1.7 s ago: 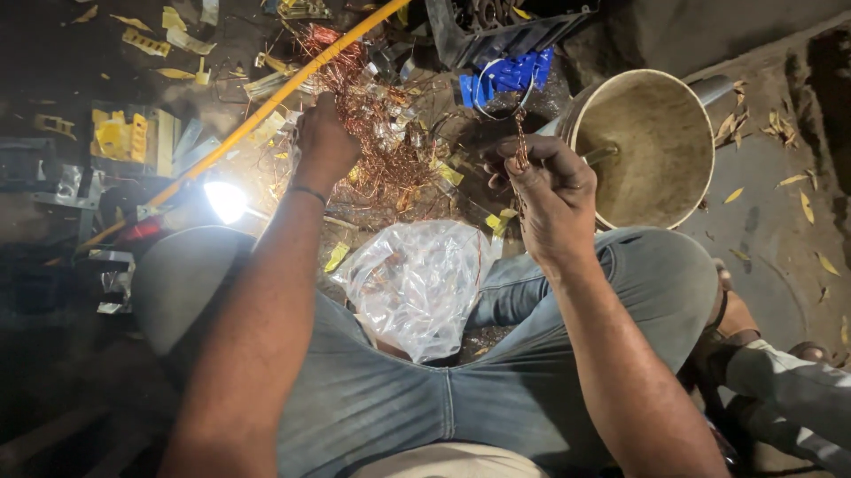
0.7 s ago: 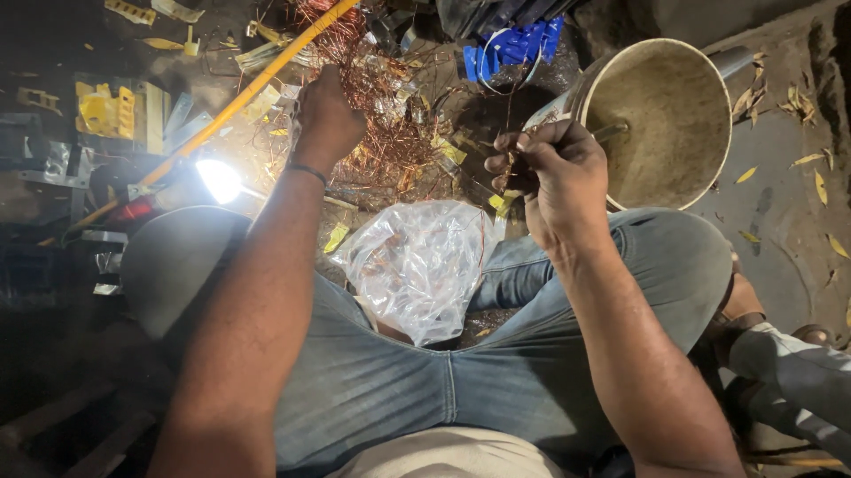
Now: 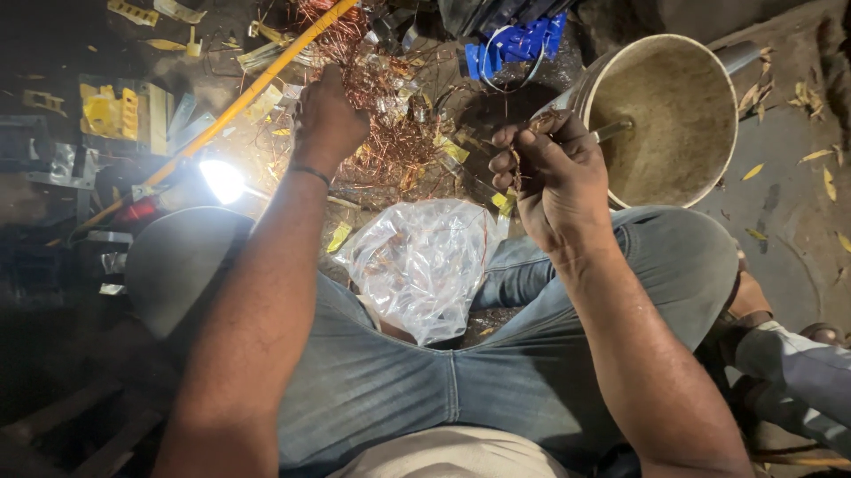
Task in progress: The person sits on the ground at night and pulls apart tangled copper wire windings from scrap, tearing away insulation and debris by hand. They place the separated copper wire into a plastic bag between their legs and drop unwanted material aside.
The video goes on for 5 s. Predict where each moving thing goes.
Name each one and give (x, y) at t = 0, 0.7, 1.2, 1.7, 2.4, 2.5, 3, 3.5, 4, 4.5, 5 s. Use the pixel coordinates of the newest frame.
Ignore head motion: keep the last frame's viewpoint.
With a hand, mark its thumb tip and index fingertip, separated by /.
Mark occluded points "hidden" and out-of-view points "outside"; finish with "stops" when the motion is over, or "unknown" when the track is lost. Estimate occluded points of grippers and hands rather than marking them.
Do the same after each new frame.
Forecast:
small bunch of copper wire strands: (517, 154) (508, 138) (467, 107) (472, 113) (472, 132) (476, 131) (488, 123) (493, 129) (482, 138) (459, 127) (469, 117)
left hand: (364, 115)/(333, 72) (505, 162)/(510, 148) (467, 114)/(459, 120) (469, 106)/(466, 83) (469, 127)/(472, 106) (471, 126)/(477, 99) (469, 119)/(458, 109) (487, 131)/(477, 117) (481, 135)/(473, 115) (461, 126)/(451, 112) (451, 114)/(440, 102)
right hand: (527, 132)/(537, 129) (510, 133)/(522, 120) (469, 121)/(469, 98) (476, 120)/(479, 125) (484, 128)/(488, 133) (490, 127)/(493, 132) (508, 119)/(509, 117) (496, 129)/(492, 129) (478, 142)/(478, 140) (462, 139)/(460, 133) (480, 114)/(479, 120)

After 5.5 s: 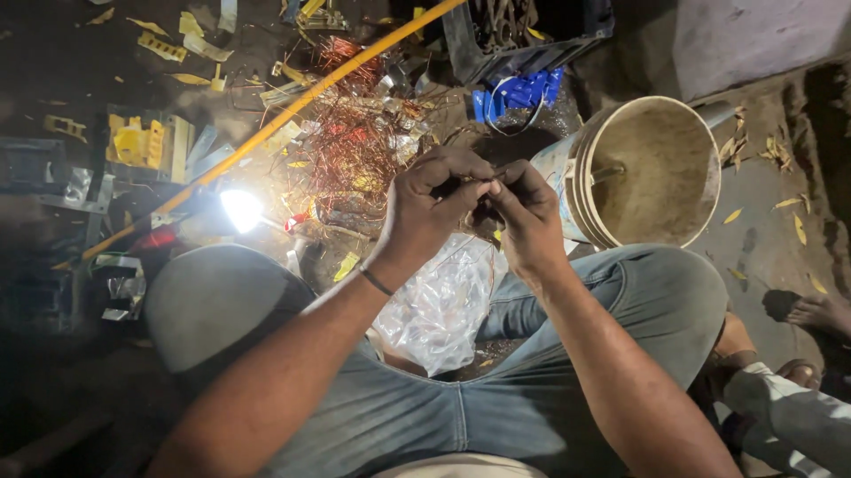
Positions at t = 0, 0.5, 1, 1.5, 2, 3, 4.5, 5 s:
small bunch of copper wire strands: (489, 183) (493, 189) (419, 139) (458, 169) (490, 195) (515, 228) (503, 217) (467, 192)
left hand: (484, 189)/(483, 178) (489, 189)/(492, 180) (410, 112)/(413, 112) (441, 141)/(442, 141) (479, 195)/(481, 192) (518, 239)/(507, 236) (500, 211)/(507, 207) (466, 166)/(482, 170)
right hand: (494, 184)/(497, 188) (493, 187)/(495, 189) (570, 151)/(571, 160) (505, 175)/(500, 176) (548, 164)/(539, 162) (544, 160)/(538, 162) (561, 157)/(565, 155) (470, 202)/(460, 215)

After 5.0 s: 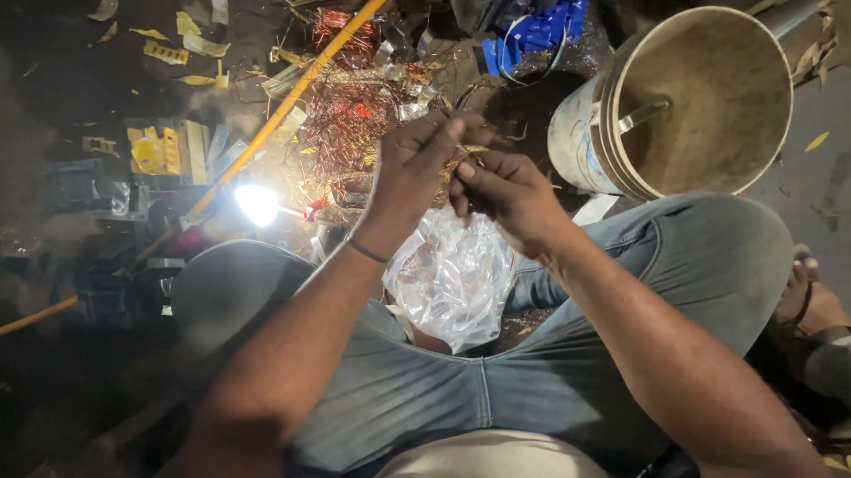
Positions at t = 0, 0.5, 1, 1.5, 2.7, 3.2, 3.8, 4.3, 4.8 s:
small bunch of copper wire strands: (460, 154) (442, 153) (464, 171) (482, 171) (448, 163) (501, 144) (493, 151) (496, 154) (497, 157)
left hand: (453, 124)/(475, 126) (432, 102)/(444, 104) (470, 136)/(455, 114) (483, 163)/(468, 158) (445, 130)/(439, 122) (486, 159)/(488, 148) (489, 166)/(483, 152) (491, 165)/(485, 151) (485, 160)/(495, 140)
right hand: (464, 165)/(456, 181) (449, 192)/(465, 197) (509, 155)/(502, 142) (496, 149)/(492, 140) (598, 88)/(592, 93) (519, 134)/(518, 109) (511, 157)/(515, 151) stops

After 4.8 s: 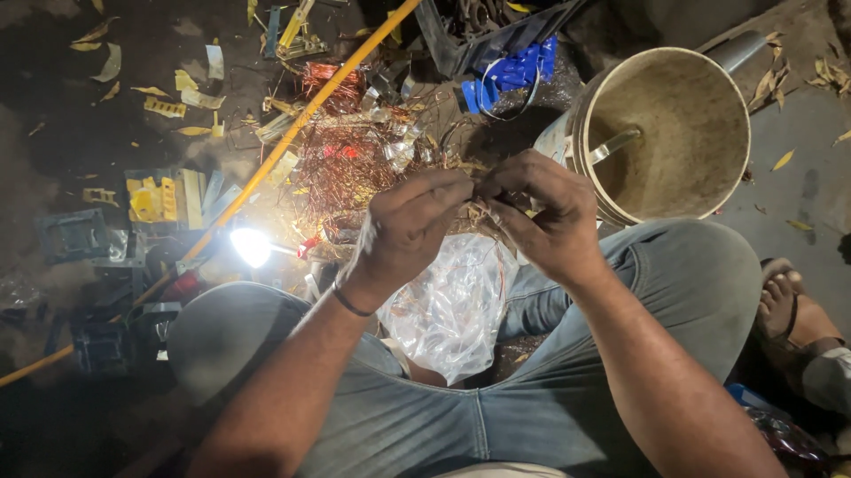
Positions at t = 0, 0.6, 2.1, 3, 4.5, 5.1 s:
small bunch of copper wire strands: (476, 199) (472, 199) (498, 185) (487, 203) (471, 195) (459, 202)
left hand: (465, 202)/(472, 184) (469, 202)/(469, 187) (475, 208)/(473, 171) (509, 252)/(513, 238) (455, 196)/(457, 187) (434, 213)/(449, 202)
right hand: (488, 203)/(490, 193) (482, 202)/(486, 195) (520, 161)/(506, 166) (500, 176)/(489, 178) (492, 178)/(476, 187) (456, 212)/(463, 194)

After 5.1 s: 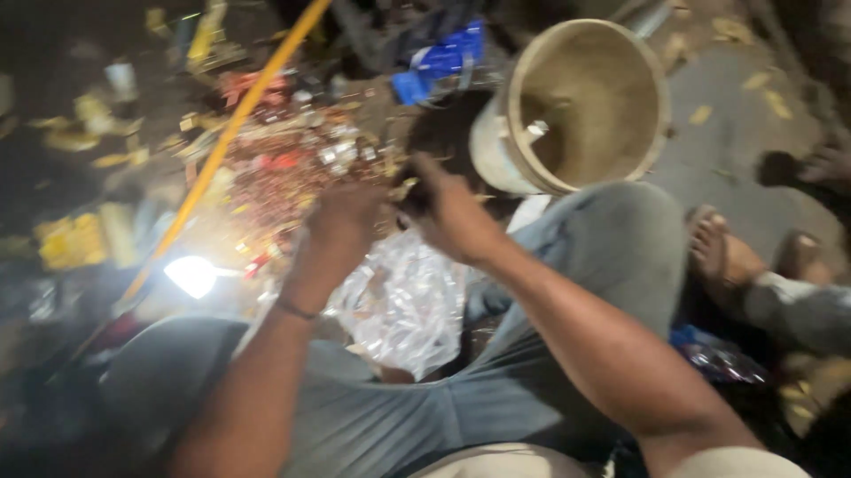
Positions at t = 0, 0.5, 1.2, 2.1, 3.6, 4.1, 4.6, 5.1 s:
small bunch of copper wire strands: (396, 189) (371, 203) (402, 199) (335, 191) hidden hidden hidden hidden
large tangle of copper wire: (293, 186) (293, 186) (293, 186) (293, 186) (293, 186) (308, 177) (303, 167) (300, 167)
left hand: (374, 204)/(387, 191) (354, 180)/(372, 179) (387, 213)/(394, 226) (323, 170)/(333, 167) (444, 317)/(446, 319) (371, 217)/(378, 193) (367, 190)/(368, 175) (358, 199)/(357, 178)
right hand: (394, 199)/(399, 179) (393, 220)/(369, 203) (406, 185)/(419, 165) (607, 94)/(613, 92) (606, 100)/(610, 97) (504, 104)/(511, 109) (503, 104)/(507, 106) (494, 107)/(502, 100)

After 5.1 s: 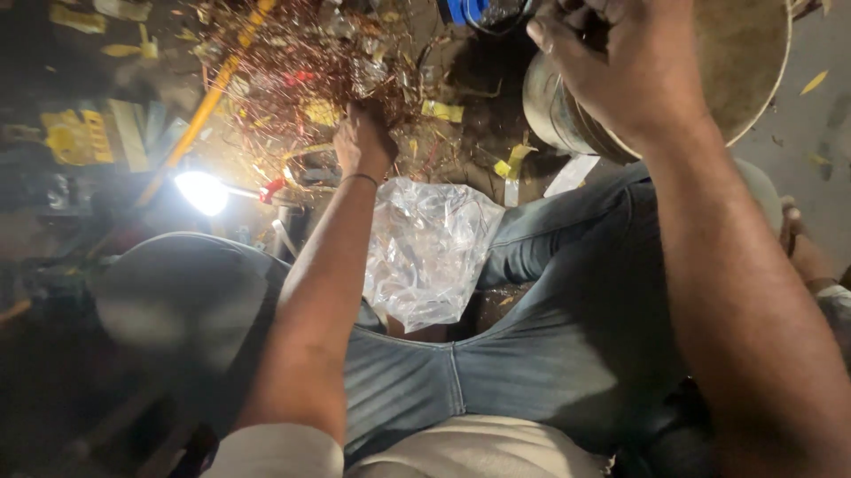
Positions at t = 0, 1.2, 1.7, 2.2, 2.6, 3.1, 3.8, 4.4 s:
large tangle of copper wire: (316, 86) (264, 78) stops
copper winding with yellow insulation: hidden (424, 88) (398, 69) (393, 85) (414, 85) (419, 92) (383, 91) (380, 97)
left hand: (376, 133)/(378, 108) (404, 102)/(396, 28) (365, 75)/(350, 29) (354, 84)/(362, 52) (389, 99)/(377, 61) (393, 103)/(392, 71) (335, 53)/(332, 4) (327, 80)/(350, 15)
right hand: (546, 37)/(558, 29) (448, 108)/(432, 80) (416, 111)/(423, 44) (415, 122)/(421, 44) (419, 110)/(422, 83) (422, 112)/(426, 87) (405, 145)/(410, 72) (404, 136)/(397, 81)

